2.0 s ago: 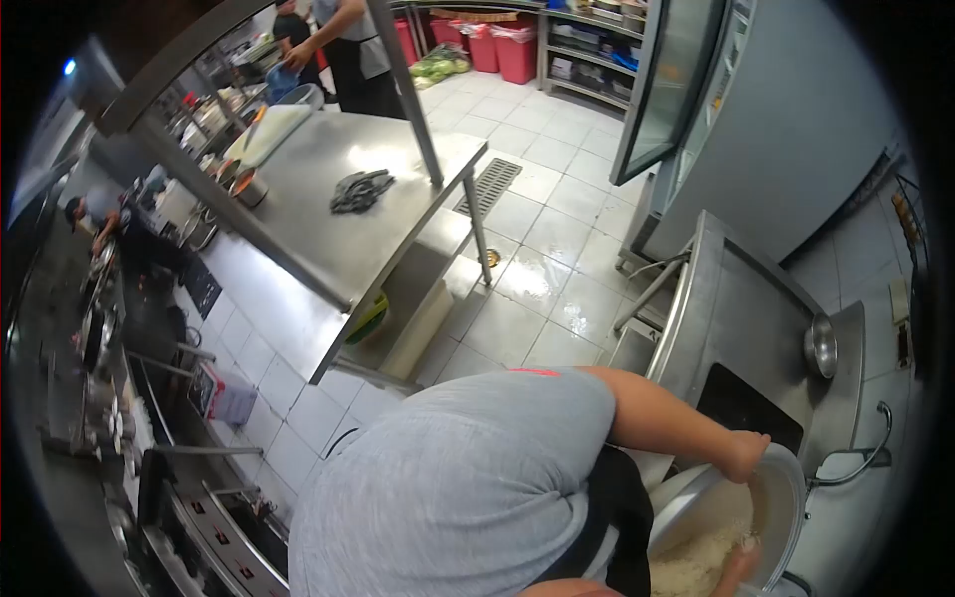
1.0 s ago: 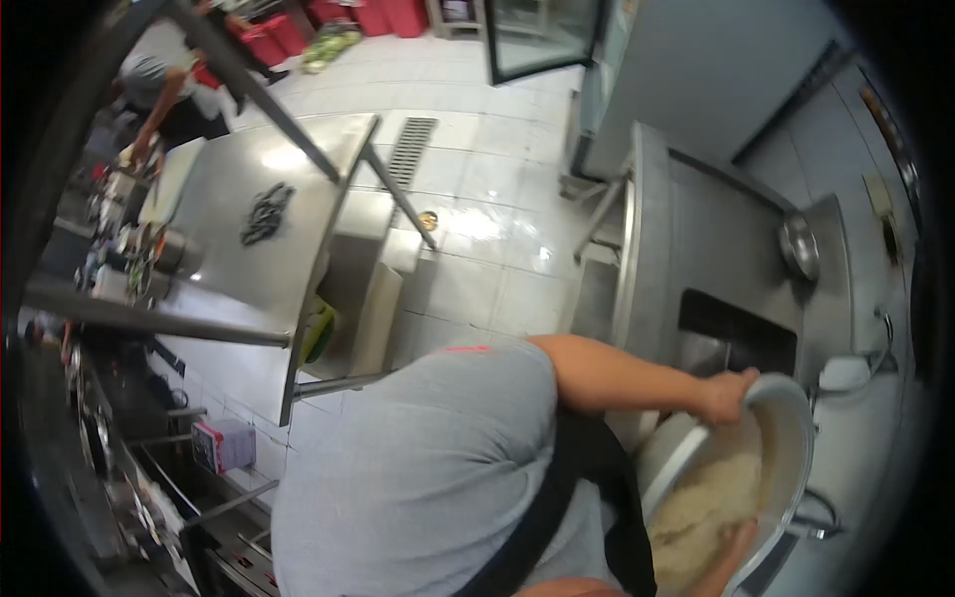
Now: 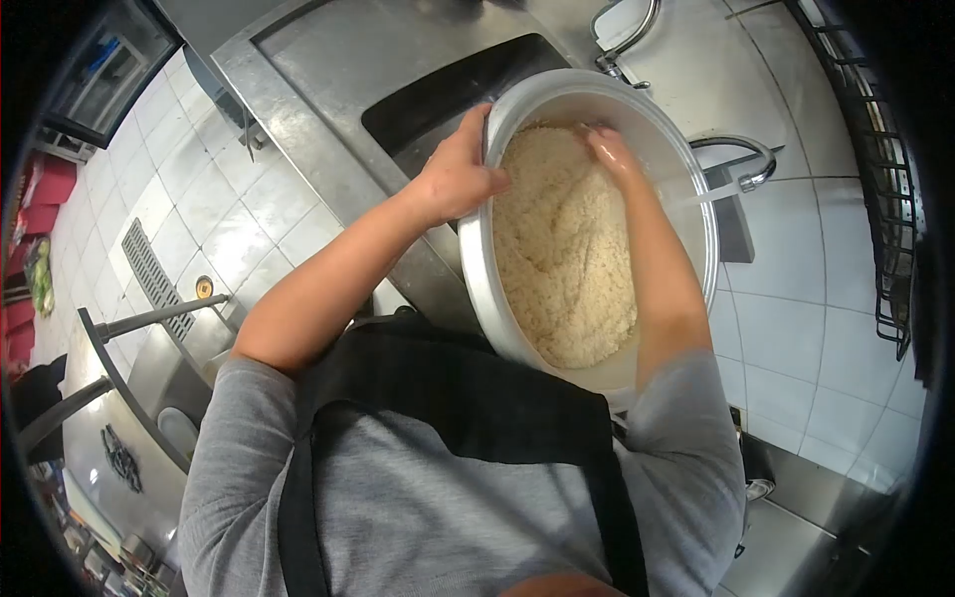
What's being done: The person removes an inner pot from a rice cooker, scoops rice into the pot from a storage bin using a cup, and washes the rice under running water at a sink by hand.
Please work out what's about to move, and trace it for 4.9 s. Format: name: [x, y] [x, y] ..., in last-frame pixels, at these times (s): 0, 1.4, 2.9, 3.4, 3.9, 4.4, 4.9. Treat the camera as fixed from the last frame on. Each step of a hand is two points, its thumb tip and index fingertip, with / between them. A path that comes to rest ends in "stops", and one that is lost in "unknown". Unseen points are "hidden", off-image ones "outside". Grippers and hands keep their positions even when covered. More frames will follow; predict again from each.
right hand: [575, 141]/[572, 137] [555, 315]/[530, 280] [550, 326]/[537, 274] [608, 150]/[610, 148] [558, 311]/[540, 277] [526, 266]/[538, 237] [624, 255]/[610, 275]

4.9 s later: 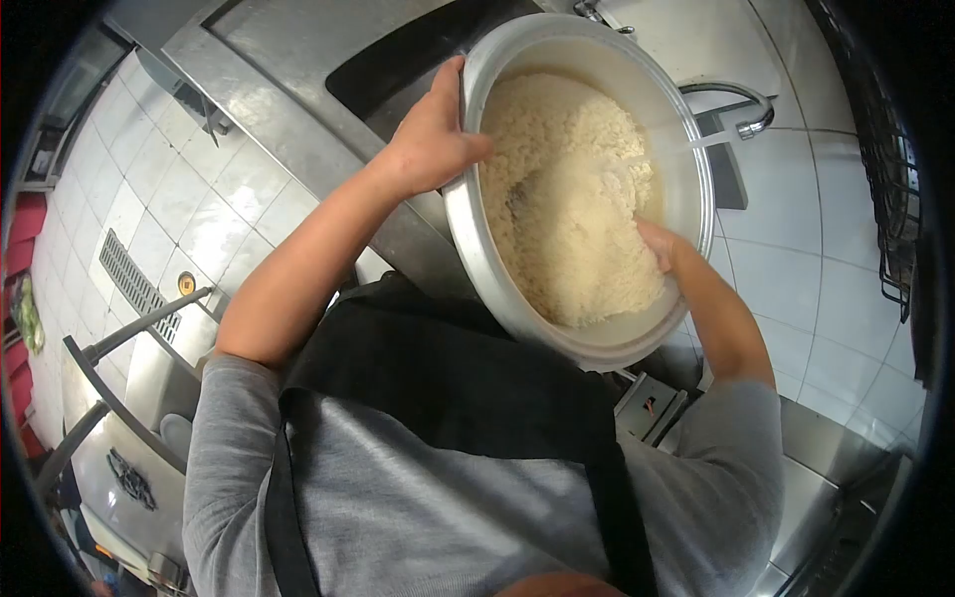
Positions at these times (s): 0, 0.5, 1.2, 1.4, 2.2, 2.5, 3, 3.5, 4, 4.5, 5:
left hand: [482, 144]/[457, 64] [478, 147]/[461, 67] [478, 149]/[463, 66] [479, 147]/[462, 65] [480, 148]/[463, 66] [478, 148]/[463, 64] [482, 150]/[461, 63] [480, 146]/[464, 60] [483, 150]/[468, 60] stops
right hand: [617, 204]/[602, 224] [627, 129]/[620, 133] [573, 306]/[558, 272] [506, 249]/[502, 222] [575, 210]/[546, 221] [602, 113]/[597, 116] [566, 219]/[556, 173] [493, 217]/[492, 180] [611, 195]/[613, 203] [580, 145]/[561, 147] [509, 128]/[517, 120]

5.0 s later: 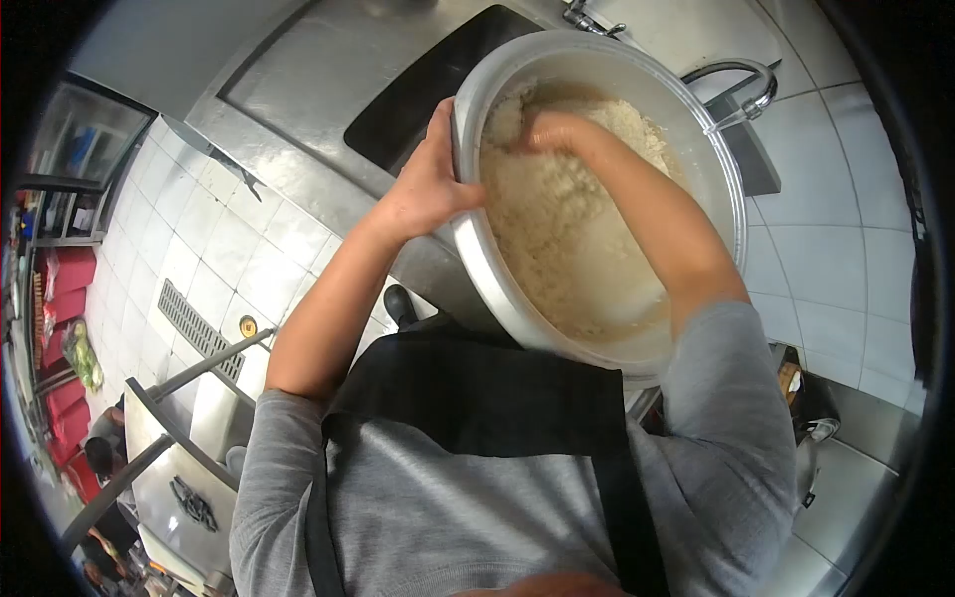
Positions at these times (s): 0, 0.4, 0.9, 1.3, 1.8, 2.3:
right hand: [520, 156]/[529, 144] [597, 308]/[582, 270] [568, 156]/[584, 151] [598, 237]/[583, 259] [627, 121]/[624, 125] [511, 228]/[503, 212]

